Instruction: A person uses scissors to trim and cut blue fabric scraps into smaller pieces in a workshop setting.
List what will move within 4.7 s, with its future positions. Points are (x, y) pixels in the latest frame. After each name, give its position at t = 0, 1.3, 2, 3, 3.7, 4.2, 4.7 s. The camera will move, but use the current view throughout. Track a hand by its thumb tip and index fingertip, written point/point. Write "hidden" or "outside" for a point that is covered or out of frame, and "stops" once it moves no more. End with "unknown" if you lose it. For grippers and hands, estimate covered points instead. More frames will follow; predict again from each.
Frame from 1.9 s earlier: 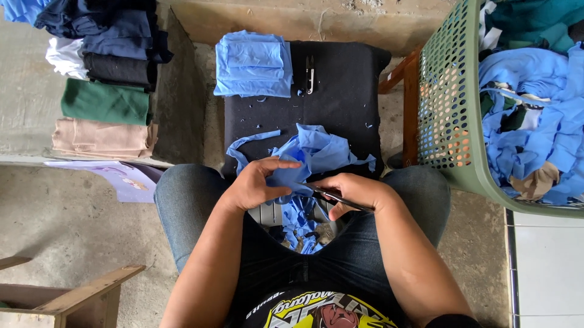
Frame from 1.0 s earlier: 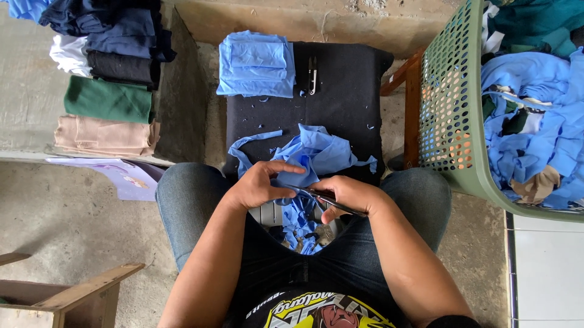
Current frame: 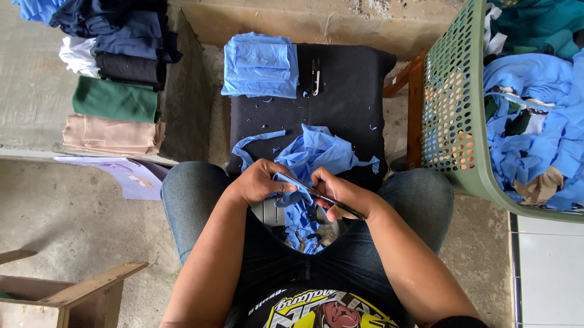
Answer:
black-handled scissors: (321, 196) (322, 188) (330, 161) (331, 163) (343, 158) (332, 159) (339, 155)
rectangular blue fabric piece: (294, 187) (297, 188) (302, 179) (295, 180) (298, 178) (297, 172) (298, 165)
left hand: (299, 190)/(298, 186) (299, 197)/(300, 191) (300, 190)/(309, 169) (291, 173)/(295, 151) (285, 167)/(291, 151) (283, 160)/(286, 145) (278, 158)/(272, 137)
right hand: (331, 221)/(313, 186) (320, 216)/(315, 181) (309, 177)/(317, 160) (314, 176)/(323, 154) (323, 167)/(335, 146) (315, 164)/(329, 148) (319, 165)/(330, 143)

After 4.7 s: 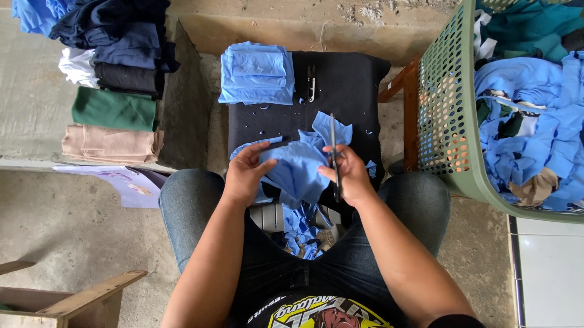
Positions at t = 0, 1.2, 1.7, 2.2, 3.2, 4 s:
black-handled scissors: (335, 159) (326, 160) (334, 160) (345, 150) (346, 153) (340, 149)
left hand: (274, 164)/(269, 143) (266, 179)/(246, 162) (258, 163)/(257, 171) (272, 163)/(252, 142) (268, 163)/(267, 161) (284, 161)/(278, 153)
right hand: (316, 170)/(325, 148) (313, 170)/(325, 155) (318, 163)/(325, 144) (334, 162)/(344, 134) (331, 160)/(343, 136) (328, 164)/(337, 138)

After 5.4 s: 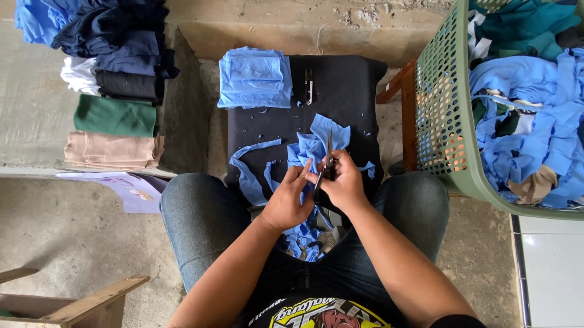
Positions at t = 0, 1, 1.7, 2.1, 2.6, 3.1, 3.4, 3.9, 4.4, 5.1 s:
black-handled scissors: (326, 166) (342, 162) (347, 155) (339, 158) (338, 161) (332, 161) (332, 161) (332, 161) (331, 160) (347, 158)
left hand: (309, 194)/(310, 158) (286, 186)/(299, 177) (294, 175)/(288, 151) (299, 176)/(303, 160) (291, 175)/(282, 139) (286, 171)/(288, 153) (297, 180)/(284, 152) (302, 185)/(300, 173) (298, 179)/(300, 170) (287, 177)/(298, 178)
right hand: (307, 176)/(326, 160) (324, 181)/(332, 164) (326, 165)/(338, 151) (320, 167)/(333, 156) (312, 176)/(330, 159) (310, 176)/(327, 158) (310, 176)/(327, 157) (311, 177)/(327, 155) (310, 175)/(328, 156) (325, 170)/(336, 155)

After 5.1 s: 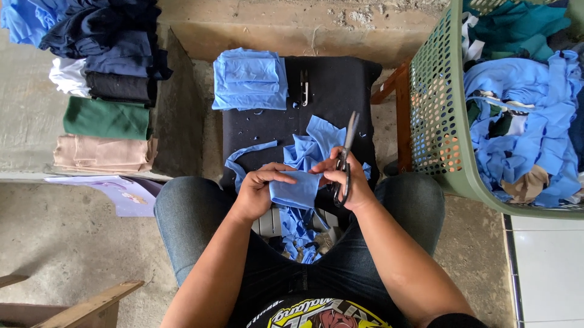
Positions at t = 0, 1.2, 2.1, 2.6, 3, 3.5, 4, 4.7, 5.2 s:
black-handled scissors: (344, 160) (331, 166) (334, 164) (335, 163) (338, 160) (328, 155) (304, 102) (279, 58) (309, 99)
rectangular blue fabric piece: (295, 190) (303, 185) (306, 178) (299, 179) (299, 177) (279, 153) (248, 93) (243, 55) (231, 55)
left hand: (284, 181)/(295, 181) (294, 188)/(288, 176) (299, 182)/(292, 177) (284, 170)/(282, 165) (287, 188)/(294, 172) (268, 159)/(272, 146) (242, 103)/(246, 93) (237, 72)/(235, 57) (255, 87)/(247, 58)
right hand: (323, 173)/(333, 157) (309, 176)/(327, 164) (312, 169)/(331, 161) (314, 169)/(331, 161) (313, 168)/(329, 157) (306, 161)/(318, 149) (279, 107)/(292, 85) (267, 67)/(275, 48) (299, 85)/(296, 96)

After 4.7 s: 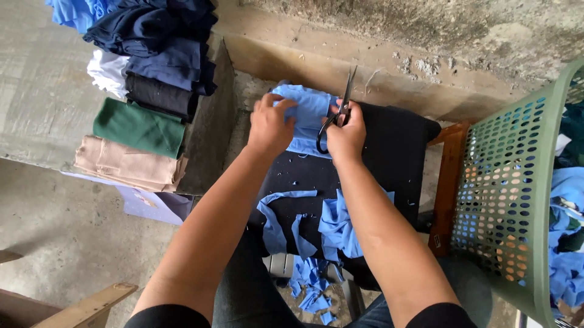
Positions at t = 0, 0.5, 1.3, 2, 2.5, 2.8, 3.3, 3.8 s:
black-handled scissors: (340, 113) (371, 172) (370, 234) (351, 239) (358, 245) (371, 273) (369, 273) (383, 269)
rectangular blue fabric piece: (306, 111) (294, 113) (308, 117) stops
small blue fabric offcut: (301, 238) (301, 238) (321, 238) (328, 241) (320, 239) (317, 240) (317, 243) (309, 273)
left hand: (291, 120)/(293, 104) (310, 144)/(307, 111) (325, 230)/(324, 227) (328, 242)/(327, 230) (318, 242)/(319, 220) (316, 246)/(321, 215) (316, 251)/(327, 218) (320, 269)/(317, 263)
right hand: (324, 120)/(338, 101) (365, 160)/(354, 161) (352, 254)/(363, 223) (334, 254)/(346, 230) (350, 257)/(345, 237) (357, 294)/(347, 260) (351, 289)/(354, 275) (364, 286)/(364, 267)

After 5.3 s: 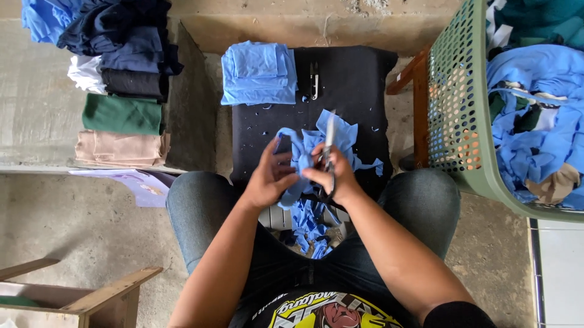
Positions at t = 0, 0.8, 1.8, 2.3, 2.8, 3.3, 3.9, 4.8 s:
black-handled scissors: (328, 158) (402, 133) (312, 179) (333, 154) (326, 165) (332, 158) (343, 147) (347, 146)
long curved blue fabric strip: (297, 164) (324, 165) (280, 171) (295, 176) (303, 172) (306, 169) hidden hidden
large crumpled blue fabric scrap: (334, 138) (334, 138) (334, 138) (334, 138) (334, 138) (334, 138) (300, 149) (312, 151)
left hand: (297, 180)/(280, 142) (291, 178)/(284, 182) (266, 152)/(269, 152) (288, 164)/(290, 156) (294, 184)/(295, 162) (301, 174)/(301, 178) (234, 141)/(232, 144) (289, 167)/(295, 155)
right hand: (302, 171)/(313, 153) (370, 128)/(392, 122) (297, 192)/(301, 171) (309, 167)/(322, 151) (308, 173)/(321, 156) (312, 166)/(320, 146) (337, 154)/(352, 147) (309, 165)/(310, 160)

